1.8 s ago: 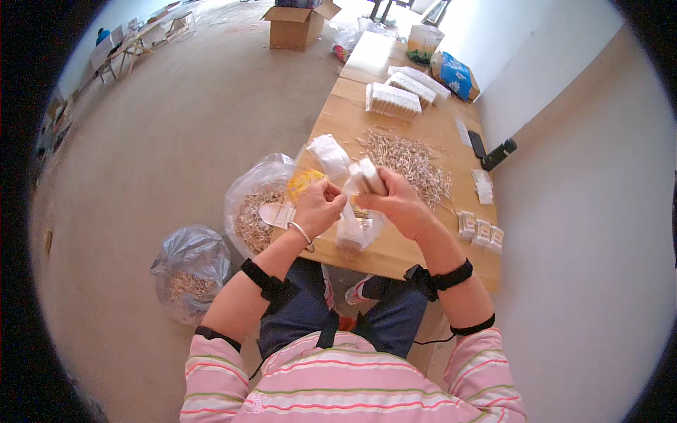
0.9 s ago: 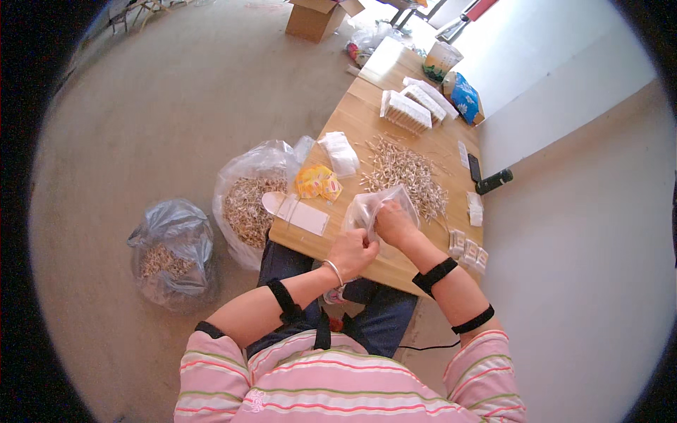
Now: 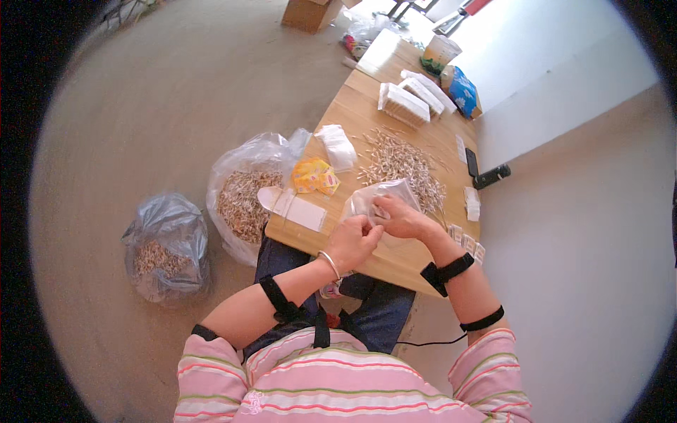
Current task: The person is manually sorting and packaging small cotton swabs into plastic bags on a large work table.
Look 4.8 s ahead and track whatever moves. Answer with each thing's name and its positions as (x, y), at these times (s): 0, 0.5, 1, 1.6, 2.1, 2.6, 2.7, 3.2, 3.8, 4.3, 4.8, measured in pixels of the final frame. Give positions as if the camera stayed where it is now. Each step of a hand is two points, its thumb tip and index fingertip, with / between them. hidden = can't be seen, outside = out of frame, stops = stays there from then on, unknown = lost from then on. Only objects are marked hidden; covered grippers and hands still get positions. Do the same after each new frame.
large clear plastic packaging bag: (379, 209) (383, 215) (385, 218) (364, 209) (336, 210) (341, 211) (340, 212) (359, 206) (372, 213) (385, 203) (378, 207)
stack of cotton swab packets: (474, 247) (474, 247) (474, 247) (474, 247) (474, 247) (475, 249) (474, 244) (486, 255) (397, 198) (377, 199) (380, 206)
left hand: (381, 227)/(371, 236) (374, 232)/(365, 243) (385, 207)/(386, 200) (347, 218)/(354, 208) (336, 213)/(340, 205) (342, 209)/(337, 205) (342, 209)/(337, 207) (359, 216)/(358, 211) (361, 187)/(353, 187) (377, 208)/(363, 201) (386, 231)/(378, 234)
right hand: (373, 221)/(369, 206) (362, 230)/(361, 220) (406, 218)/(415, 201) (396, 209)/(402, 190) (433, 209)/(435, 204) (462, 242)/(472, 246) (469, 242)/(478, 247) (480, 254)/(489, 257) (380, 219)/(384, 183) (372, 211)/(373, 196) (380, 210)/(380, 205)

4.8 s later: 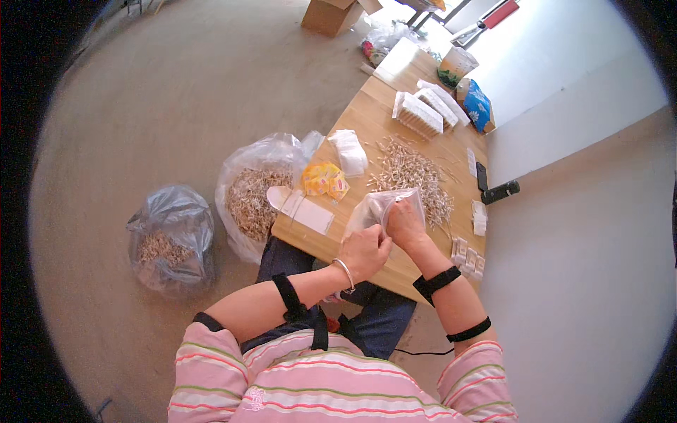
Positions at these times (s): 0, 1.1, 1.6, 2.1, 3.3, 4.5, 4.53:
large clear plastic packaging bag: (383, 215) (389, 214) (389, 213) (376, 216) (332, 213) (377, 221) (374, 221)
stack of cotton swab packets: (459, 252) (459, 252) (459, 252) (459, 252) (450, 247) (398, 208) (391, 210)
left hand: (389, 239)/(381, 241) (383, 229)/(375, 236) (379, 217)/(369, 217) (362, 232)/(366, 217) (339, 211)/(333, 206) (372, 187)/(361, 186) (372, 186)/(360, 185)
right hand: (385, 218)/(385, 212) (378, 232)/(376, 228) (398, 228)/(403, 215) (404, 229)/(411, 209) (440, 246)/(455, 247) (390, 224)/(395, 195) (387, 226)/(391, 198)

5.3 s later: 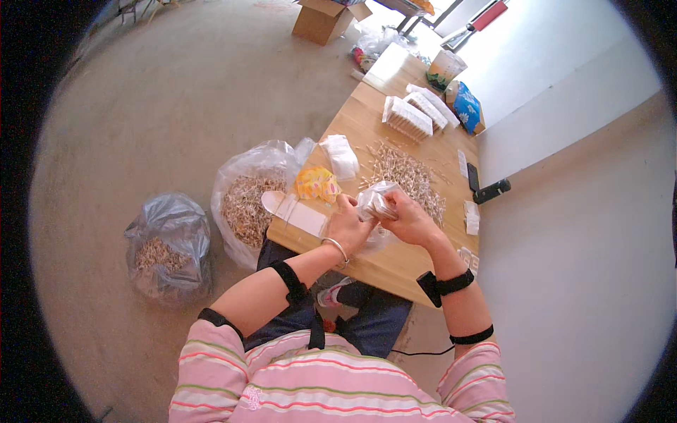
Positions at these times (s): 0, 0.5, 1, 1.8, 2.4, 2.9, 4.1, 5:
large clear plastic packaging bag: (374, 216) (377, 210) (371, 217) (382, 217) (382, 220) (393, 226) (340, 218) (362, 211)
stack of cotton swab packets: (464, 258) (464, 258) (464, 258) (464, 258) (464, 258) (464, 258) (465, 255) (444, 262)
left hand: (375, 220)/(353, 206) (376, 228)/(370, 204) (390, 239)/(386, 213) (380, 230)/(371, 203) (368, 229)/(359, 201) (391, 211)/(401, 203) (344, 215)/(342, 211) (363, 221)/(368, 215)
right hand: (381, 223)/(383, 199) (379, 221)/(376, 205) (383, 220)/(375, 203) (384, 229)/(377, 215) (374, 241)/(368, 227) (401, 224)/(408, 208) (452, 253)/(466, 256) (433, 264)/(447, 264)

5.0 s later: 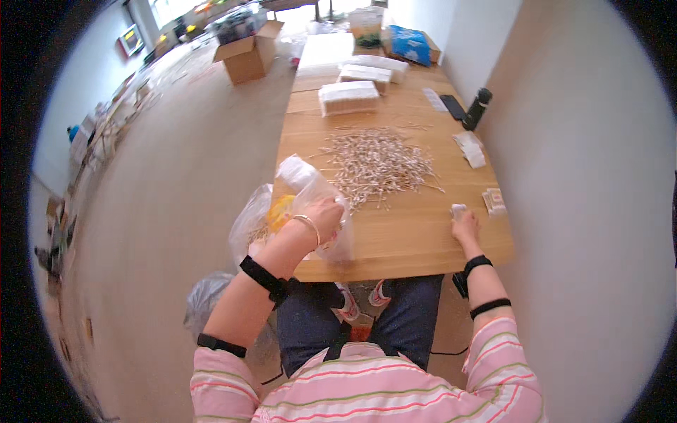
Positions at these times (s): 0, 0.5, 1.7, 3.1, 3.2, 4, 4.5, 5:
large clear plastic packaging bag: (324, 219) (327, 224) (330, 223) (330, 224) (329, 224) (325, 226) (361, 220) (393, 232)
stack of cotton swab packets: (459, 214) (330, 186) (321, 224) hidden hidden hidden hidden hidden
left hand: (330, 228)/(331, 219) (305, 213)/(301, 215) (308, 231)/(298, 222) (332, 236)/(329, 222) (332, 236)/(329, 222) (314, 199)/(314, 194) (309, 252)/(308, 247) (331, 271)/(344, 234)
right hand: (451, 220)/(468, 211) (338, 206)/(342, 174) (333, 233)/(323, 212) (352, 217)/(348, 196) (351, 217)/(346, 196) (318, 241)/(341, 191) (393, 221)/(392, 223) (436, 232)/(433, 230)

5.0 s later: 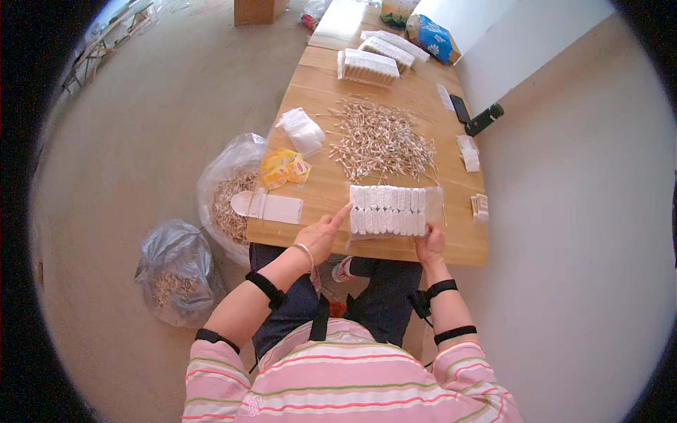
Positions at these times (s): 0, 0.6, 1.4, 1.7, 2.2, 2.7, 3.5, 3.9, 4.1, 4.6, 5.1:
large clear plastic packaging bag: (392, 211) (385, 212) (381, 210) (385, 209) (379, 208) (403, 194) (394, 200) (385, 200) (400, 196) (397, 203) (392, 203)
stack of cotton swab packets: (479, 207) (479, 207) (479, 207) (479, 207) (479, 207) (479, 207) (479, 207) (472, 202) (480, 206) (425, 170) (396, 187)
left hand: (325, 239)/(349, 202) (337, 219)/(365, 200) (364, 213)/(386, 202) (375, 216)/(396, 202) (384, 224)/(407, 203) (372, 198)/(376, 179) (371, 195)/(367, 186) (369, 192)/(359, 202) (384, 190)/(372, 202) (387, 183)/(381, 199) (381, 181)/(379, 195)
right hand: (428, 221)/(425, 219) (418, 224)/(414, 220) (413, 224)/(410, 225) (414, 224)/(411, 226) (412, 225)/(406, 224) (427, 204)/(418, 207) (465, 190)/(487, 190) (459, 207)/(477, 203) (466, 207)/(479, 207) (416, 194)/(422, 153) (398, 201)/(397, 176)

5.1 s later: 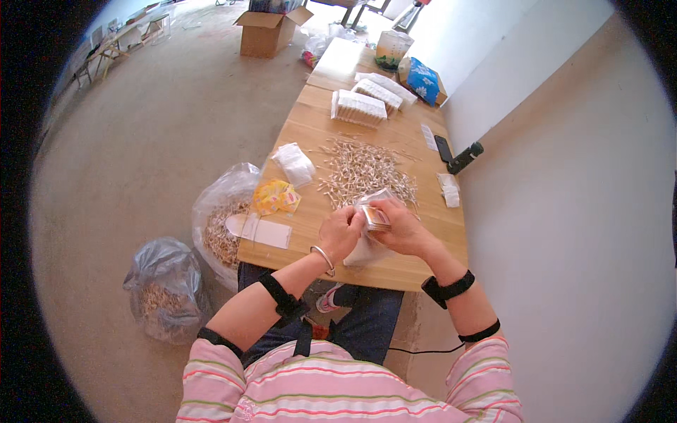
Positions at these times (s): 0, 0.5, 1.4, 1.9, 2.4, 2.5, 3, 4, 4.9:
stack of cotton swab packets: (374, 217) (375, 224) (389, 229) (389, 231) (385, 236) (384, 237) (383, 232) hidden hidden
left hand: (361, 211)/(360, 224) (366, 230)/(360, 244) (373, 222)/(368, 225) (373, 238)/(372, 229) (378, 247)/(379, 230) (375, 248)/(376, 232) (365, 243)/(367, 221) (364, 225)/(358, 230) (363, 229)/(356, 234)
right hand: (376, 230)/(376, 207) (376, 237)/(374, 210) (392, 239)/(389, 226) (407, 236)/(412, 218) (406, 237)/(408, 219) (408, 237)/(409, 219) (405, 239)/(406, 221) (369, 221)/(371, 219) (380, 226)/(376, 219)

